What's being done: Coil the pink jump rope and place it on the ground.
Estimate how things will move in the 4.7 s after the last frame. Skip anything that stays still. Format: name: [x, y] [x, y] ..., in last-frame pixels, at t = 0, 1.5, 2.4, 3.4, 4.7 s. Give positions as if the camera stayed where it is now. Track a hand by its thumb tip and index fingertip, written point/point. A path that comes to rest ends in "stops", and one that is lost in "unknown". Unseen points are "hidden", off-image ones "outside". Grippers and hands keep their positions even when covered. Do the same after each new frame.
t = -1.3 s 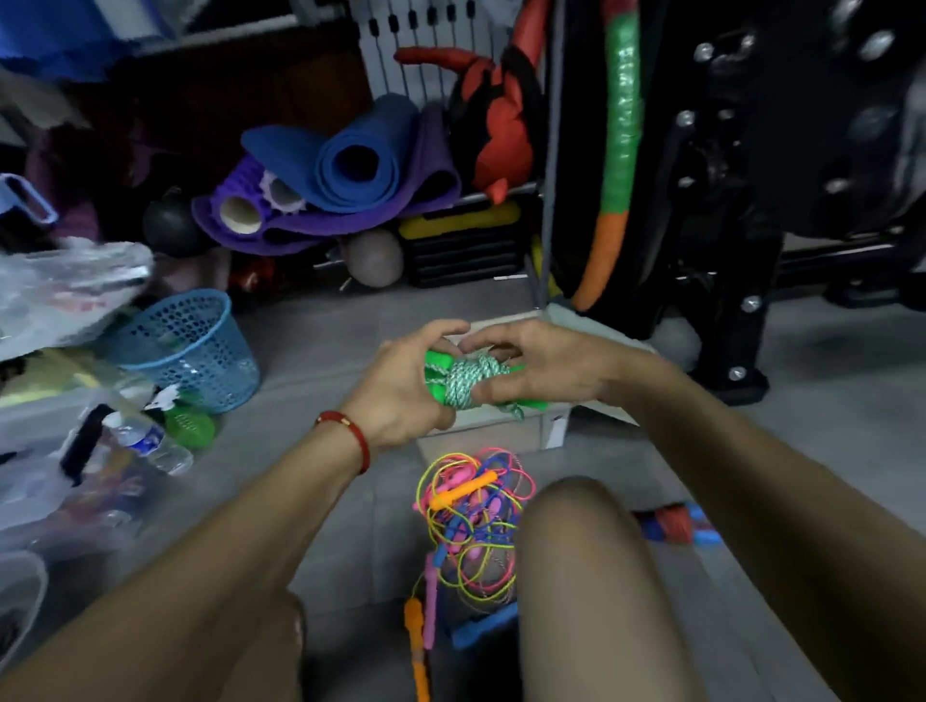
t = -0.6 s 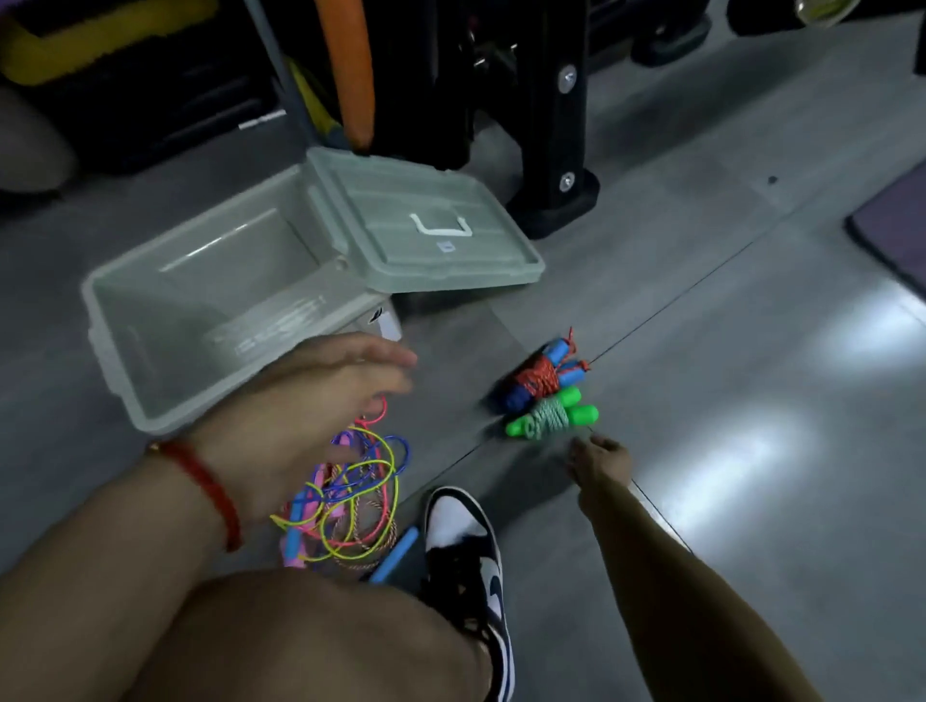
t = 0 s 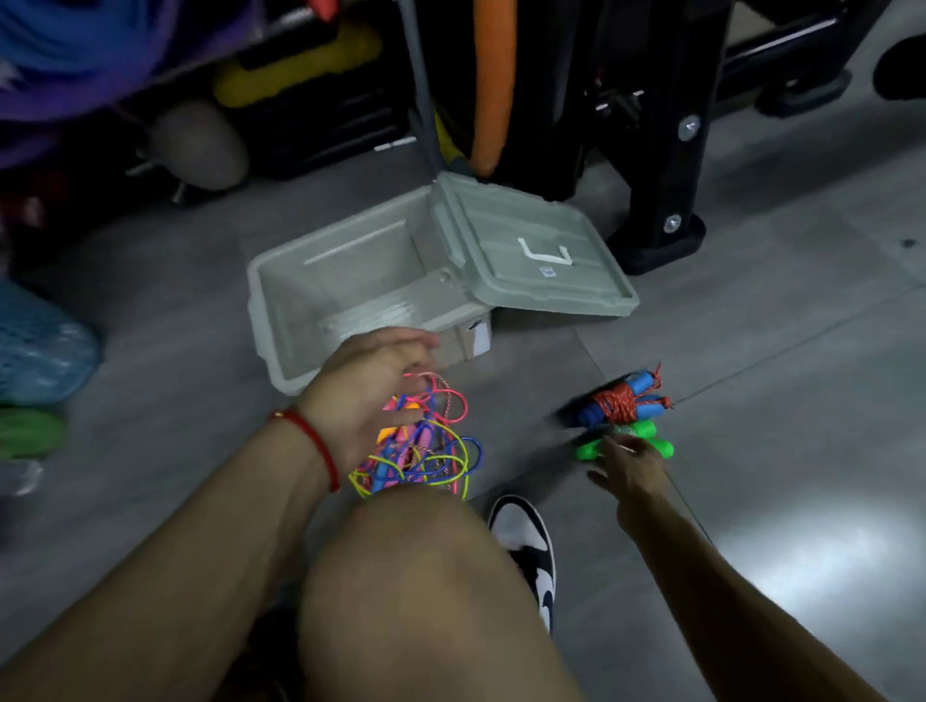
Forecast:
pink jump rope with striped cord: [412, 449] [376, 476] [349, 523] [185, 430] [135, 567]
tangle of multicolored jump ropes: [417, 449] [388, 489] [372, 534] [320, 590] [320, 590]
left hand: [433, 366]/[447, 350] [177, 570]/[203, 524] [355, 573]/[356, 527] [183, 485]/[167, 523] [23, 669]/[39, 575]
right hand: [602, 441]/[603, 440] [368, 464]/[367, 408] [397, 477]/[389, 464] [255, 357]/[264, 356] [188, 485]/[219, 482]

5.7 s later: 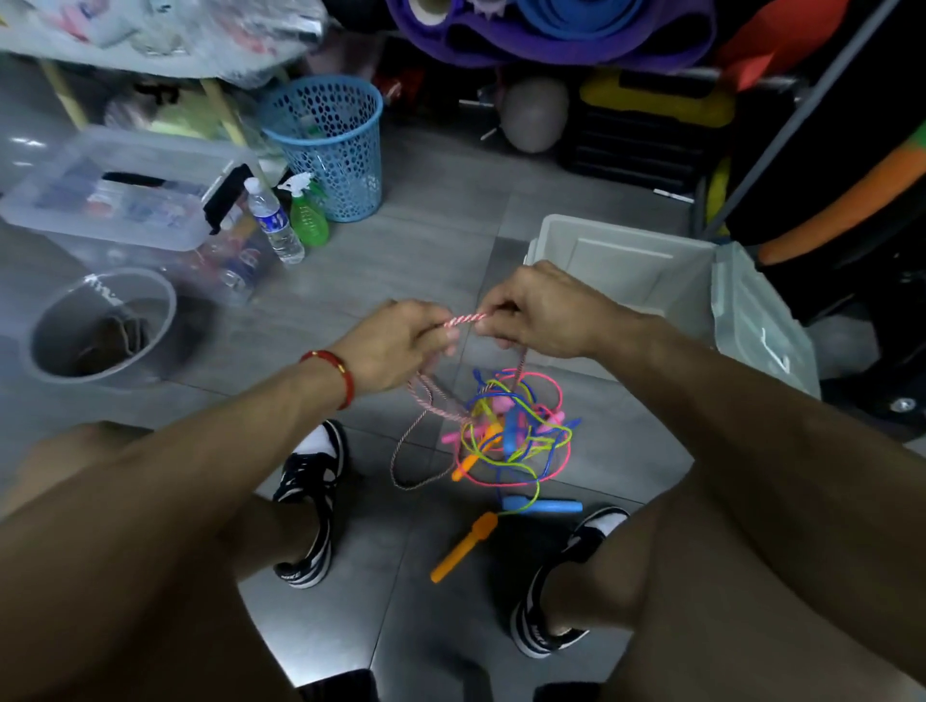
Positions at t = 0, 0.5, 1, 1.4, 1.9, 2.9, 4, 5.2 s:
pink jump rope with striped cord: [460, 321] [478, 233] [450, 361] [421, 405] [396, 350] [414, 404] [408, 409] [417, 405]
tangle of multicolored jump ropes: [509, 434] [521, 421] [506, 434] [483, 455] stops
left hand: [458, 331]/[449, 350] [372, 236]/[380, 261] [383, 306]/[392, 312] [448, 384]/[445, 366] [299, 410]/[317, 386] [434, 434]/[437, 429] [282, 447]/[280, 445] [435, 337]/[427, 371]
right hand: [476, 324]/[495, 336] [523, 296]/[534, 308] [503, 388]/[501, 388] [438, 397]/[423, 372] [464, 334]/[487, 360] [423, 393]/[449, 409] [567, 364]/[577, 362] [473, 368]/[497, 382]

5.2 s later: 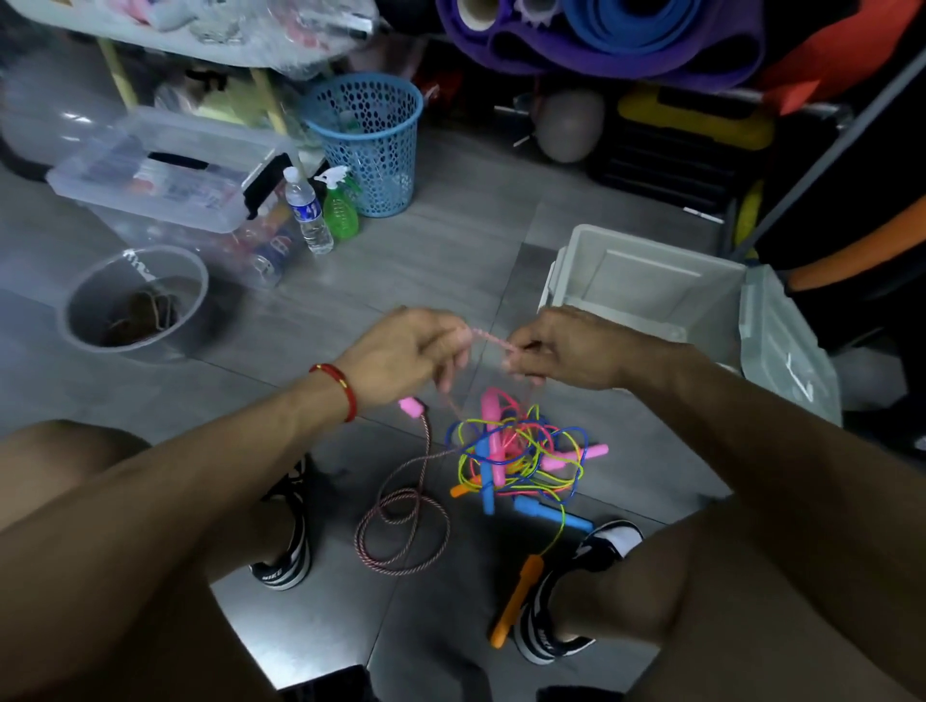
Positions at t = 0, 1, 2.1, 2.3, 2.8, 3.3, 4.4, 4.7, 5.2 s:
pink jump rope with striped cord: [449, 398] [471, 387] [475, 371] [475, 350] [447, 320] [443, 284] [546, 367] [606, 349] [559, 394]
tangle of multicolored jump ropes: [517, 453] [526, 432] [504, 435] [508, 443] [505, 440] [573, 423] [557, 436] [550, 434] [554, 452]
left hand: [472, 332]/[461, 365] [493, 329]/[491, 357] [495, 301]/[497, 326] [487, 277]/[481, 309] [444, 233]/[440, 265] [405, 216]/[400, 251] [555, 383]/[553, 375] [564, 359]/[563, 365] [548, 415]/[567, 385]
right hand: [504, 367]/[528, 381] [553, 395]/[555, 390] [524, 379]/[527, 361] [511, 390]/[509, 370] [557, 315]/[562, 329] [619, 296]/[605, 291] [556, 332]/[587, 351] [627, 309]/[647, 340] [582, 284]/[592, 327]

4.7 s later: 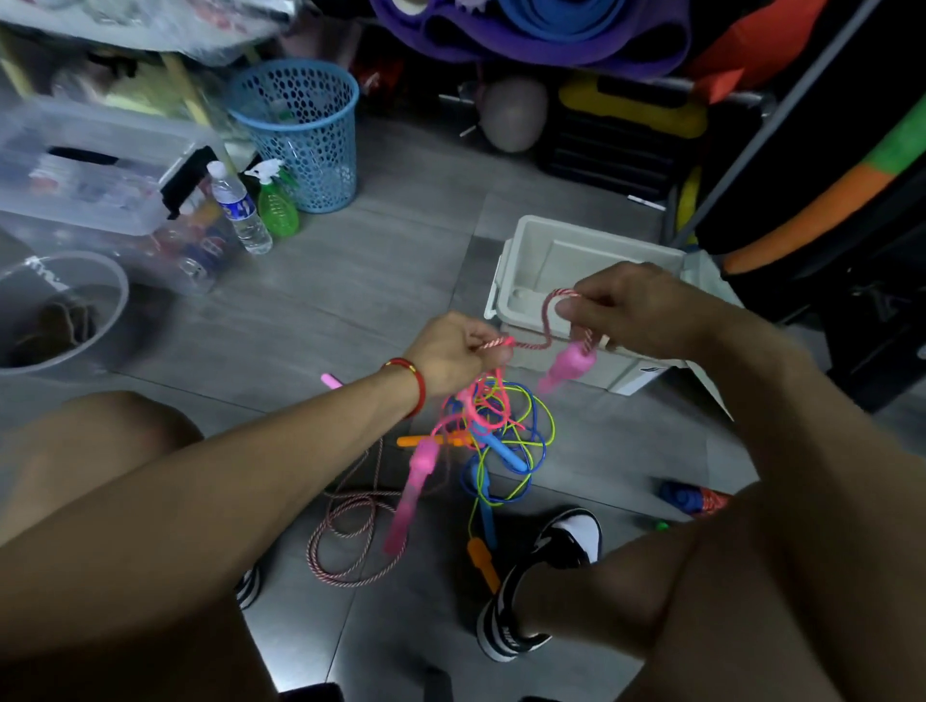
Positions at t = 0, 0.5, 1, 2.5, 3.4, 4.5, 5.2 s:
pink jump rope with striped cord: [543, 344] [493, 395] [265, 391] [373, 319] [390, 348] [237, 249] [336, 266]
tangle of multicolored jump ropes: [492, 434] [491, 456] [454, 452] [486, 437] stops
left hand: [504, 356]/[503, 362] [483, 417]/[502, 385] [221, 401]/[214, 403] [366, 332]/[372, 336] [373, 377]/[406, 360] [241, 274]/[234, 260] [345, 298]/[333, 271]
right hand: [559, 303]/[581, 334] [510, 281]/[522, 325] [431, 393]/[444, 407] [429, 296]/[407, 293] [437, 330]/[427, 340] [473, 317]/[481, 344] [434, 338]/[461, 359]

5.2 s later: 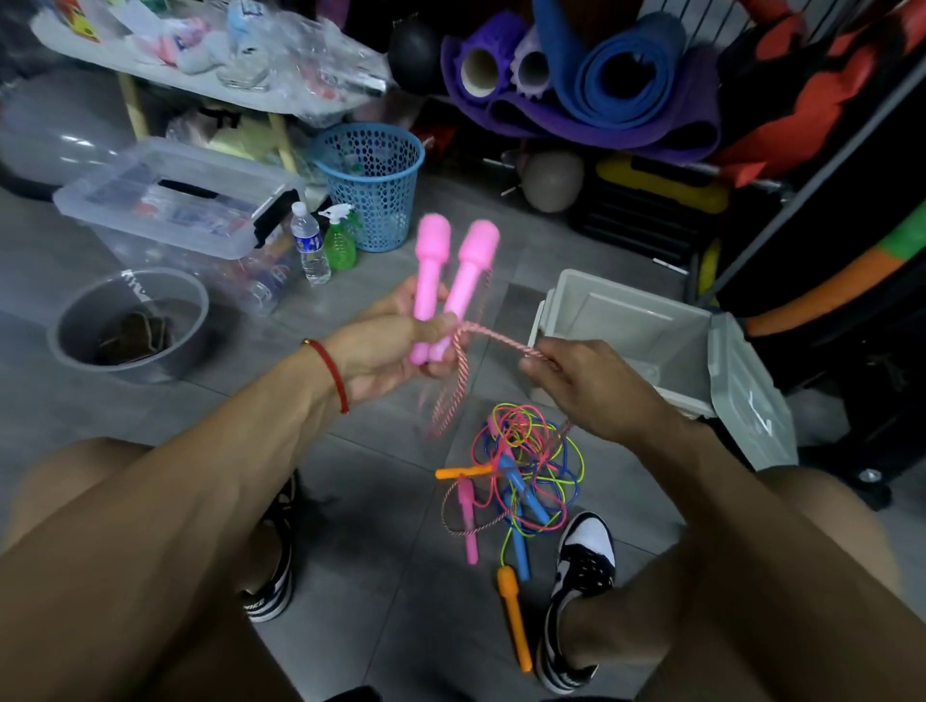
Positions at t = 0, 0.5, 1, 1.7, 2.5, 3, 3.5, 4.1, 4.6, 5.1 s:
pink jump rope with striped cord: [451, 297] [459, 327] [475, 332] [411, 309] [414, 283] [386, 297] [416, 354] [380, 362] [435, 373] [450, 391]
left hand: [456, 323]/[450, 300] [450, 358]/[452, 327] [483, 377]/[482, 331] [408, 353]/[408, 310] [437, 321]/[428, 269] [408, 334]/[405, 288] [406, 397]/[416, 361] [363, 401]/[374, 364] [407, 415]/[430, 375] [421, 443]/[442, 425]
right hand: [522, 362]/[543, 382] [511, 353]/[531, 368] [497, 364]/[497, 370] [525, 337]/[533, 354] [543, 410]/[550, 428] [543, 423]/[545, 413] [562, 385]/[573, 406] [630, 382]/[619, 396] [535, 391]/[555, 359] [473, 367]/[479, 325]

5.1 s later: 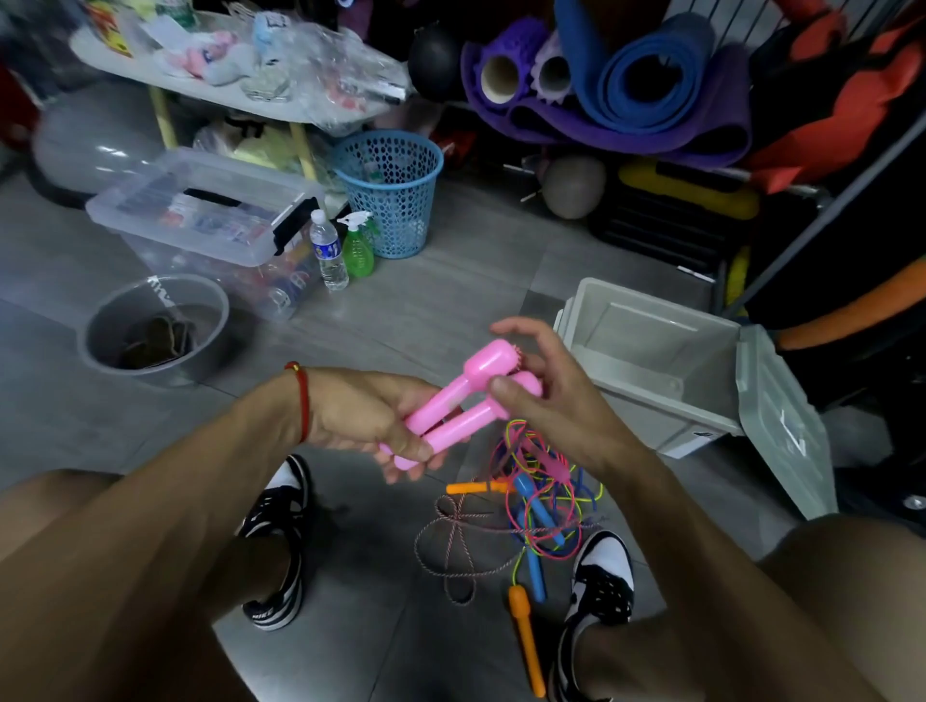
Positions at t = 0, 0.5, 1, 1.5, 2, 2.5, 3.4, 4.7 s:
pink jump rope with striped cord: [460, 408] [462, 326] [368, 253] [345, 251] [433, 270] [482, 309] [456, 306] [570, 512]
left hand: [429, 462]/[451, 442] [445, 376]/[452, 371] [380, 281]/[391, 272] [362, 277]/[368, 269] [432, 304]/[440, 297] [483, 345]/[487, 345] [465, 340]/[467, 320] [516, 535]/[523, 489]
right hand: [484, 385]/[491, 341] [526, 315]/[510, 331] [463, 430]/[467, 450] [564, 158]/[546, 175] [582, 269]/[552, 238] [503, 280]/[489, 301] [501, 376]/[507, 392] [560, 525]/[538, 496]

